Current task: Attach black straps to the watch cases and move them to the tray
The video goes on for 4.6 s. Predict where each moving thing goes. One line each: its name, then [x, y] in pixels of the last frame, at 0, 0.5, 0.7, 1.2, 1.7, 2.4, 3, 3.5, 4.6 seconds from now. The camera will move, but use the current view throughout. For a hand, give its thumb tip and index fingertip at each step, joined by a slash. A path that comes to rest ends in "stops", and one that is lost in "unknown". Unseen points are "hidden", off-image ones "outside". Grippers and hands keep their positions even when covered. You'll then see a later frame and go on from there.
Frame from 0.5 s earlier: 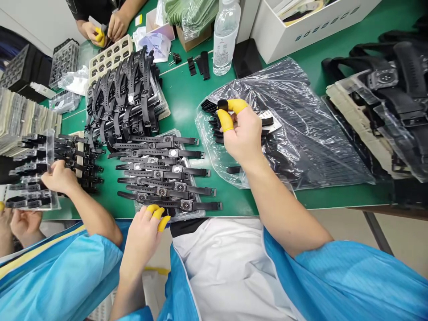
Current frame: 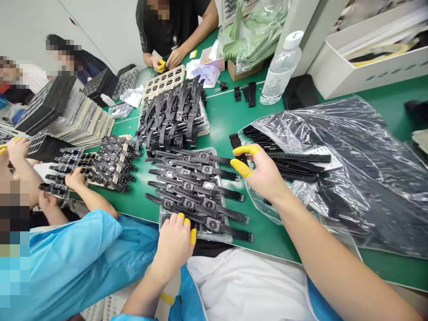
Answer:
black watch case: [184, 228] [195, 215] [213, 167] [218, 171] [217, 171] [220, 171] [219, 168] [217, 164] [221, 168]
pair of black watch straps: [239, 150] [244, 158] [245, 165] [228, 182] [228, 183] [232, 184] [232, 182] [232, 179] [233, 183]
left hand: [190, 231]/[186, 230] [198, 216]/[199, 212] [216, 176]/[216, 167] [218, 173]/[229, 162] [214, 174]/[228, 160] [223, 176]/[228, 165] [220, 175]/[227, 167] [214, 173]/[225, 163] [219, 175]/[229, 167]
right hand: [231, 161]/[235, 154] [238, 153]/[244, 152] [238, 154]/[243, 156] [220, 172]/[226, 180] [220, 171]/[228, 181] [223, 169]/[235, 181] [221, 168]/[230, 177] [220, 164]/[224, 170] [225, 162]/[229, 164]

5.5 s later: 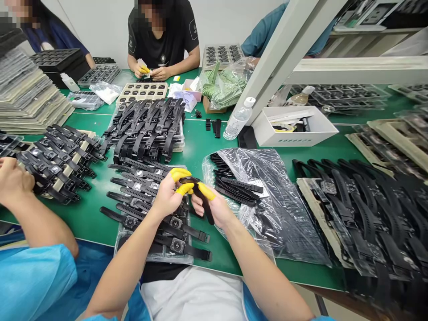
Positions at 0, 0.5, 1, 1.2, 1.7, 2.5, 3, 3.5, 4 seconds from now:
black watch case: [187, 182] [153, 167] [172, 172] [189, 182] [193, 187] [193, 187] [194, 187] [191, 185] [179, 172]
pair of black watch straps: [204, 204] [181, 184] [189, 186] [196, 197] [198, 201] [197, 202] [198, 203] [198, 200] [196, 178]
left hand: [189, 183]/[190, 178] [161, 164]/[152, 167] [177, 170]/[172, 166] [188, 185]/[194, 174] [185, 192]/[201, 180] [187, 190]/[200, 179] [191, 191]/[202, 179] [192, 194]/[201, 177] [185, 177]/[182, 161]
right hand: [199, 183]/[197, 193] [190, 190]/[192, 198] [197, 184]/[199, 186] [194, 187]/[196, 190] [192, 193]/[196, 197] [195, 189]/[198, 194] [196, 186]/[200, 192] [197, 184]/[198, 191] [195, 185]/[193, 184]

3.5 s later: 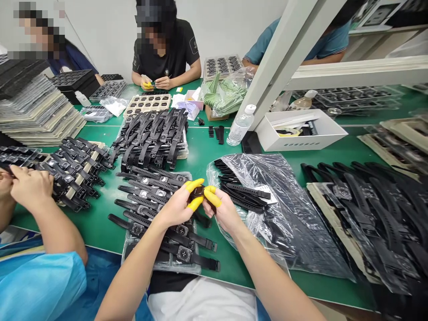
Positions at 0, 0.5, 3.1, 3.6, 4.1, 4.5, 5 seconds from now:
black watch case: [197, 193] [185, 179] hidden hidden hidden hidden hidden
pair of black watch straps: [204, 207] [201, 185] hidden hidden hidden hidden hidden
pair of black watch straps: hidden hidden hidden hidden [240, 190] [224, 177] [217, 186]
left hand: [199, 201]/[207, 184] [190, 184]/[188, 169] unknown
right hand: [203, 191]/[204, 198] [201, 192]/[199, 191] unknown

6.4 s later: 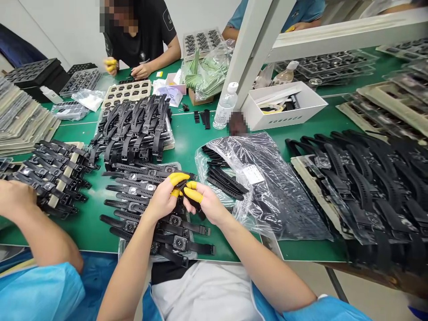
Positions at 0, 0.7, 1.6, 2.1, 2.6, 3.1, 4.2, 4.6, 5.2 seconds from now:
black watch case: [181, 185] [185, 184] [177, 185] [171, 180] [183, 185] [183, 185] [182, 186] [164, 187] [150, 225]
pair of black watch straps: [194, 202] [199, 201] [198, 202] [188, 190] [192, 197] [192, 200] [190, 199] [177, 191] [164, 222]
left hand: [174, 190]/[189, 178] [180, 189]/[189, 176] [181, 185]/[180, 181] [173, 180]/[173, 170] [178, 188]/[190, 177] [178, 189]/[191, 178] [185, 190]/[189, 175] [155, 183]/[161, 171] [113, 238]/[127, 228]
right hand: [184, 189]/[185, 195] [188, 183]/[189, 191] [187, 184]/[190, 194] [187, 185]/[190, 186] [185, 191]/[188, 194] [185, 191]/[188, 194] [185, 185]/[188, 189] [179, 194]/[178, 191] [173, 222]/[173, 221]

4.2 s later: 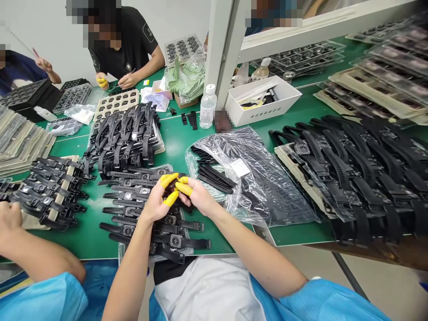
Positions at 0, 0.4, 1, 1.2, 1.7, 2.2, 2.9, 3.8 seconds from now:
clear plastic tray of watches: [151, 216] [151, 216] [151, 216] [151, 216] [151, 216] [151, 216] [152, 218] [150, 225]
black watch case: [172, 187] [155, 190] [146, 227] [144, 242] [143, 243] [145, 238] hidden hidden
pair of black watch straps: [181, 198] [168, 192] [159, 223] [159, 237] [158, 235] [160, 234] hidden hidden
left hand: [175, 190]/[178, 176] [146, 187]/[151, 175] [111, 243]/[124, 232] [105, 259]/[120, 247] [110, 269]/[123, 269] [113, 256]/[120, 256] [125, 285]/[123, 271] [127, 261]/[126, 250]
right hand: [173, 185]/[177, 189] [169, 195]/[169, 192] [168, 223]/[169, 221] [163, 232]/[167, 231] [164, 224]/[166, 222] [167, 220]/[167, 220] [170, 208]/[171, 210] [184, 190]/[183, 189]

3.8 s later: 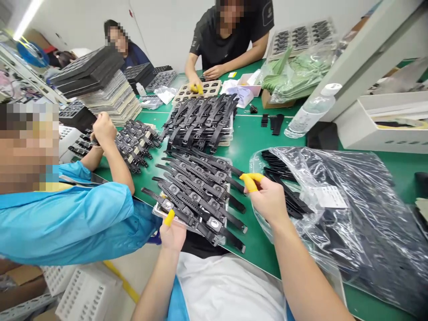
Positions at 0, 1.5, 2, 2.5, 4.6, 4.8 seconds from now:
clear plastic tray of watches: [196, 196] [214, 220] [250, 208] hidden outside outside
right hand: [244, 182]/[240, 182] [296, 230]/[249, 220] [343, 231]/[304, 220] unknown

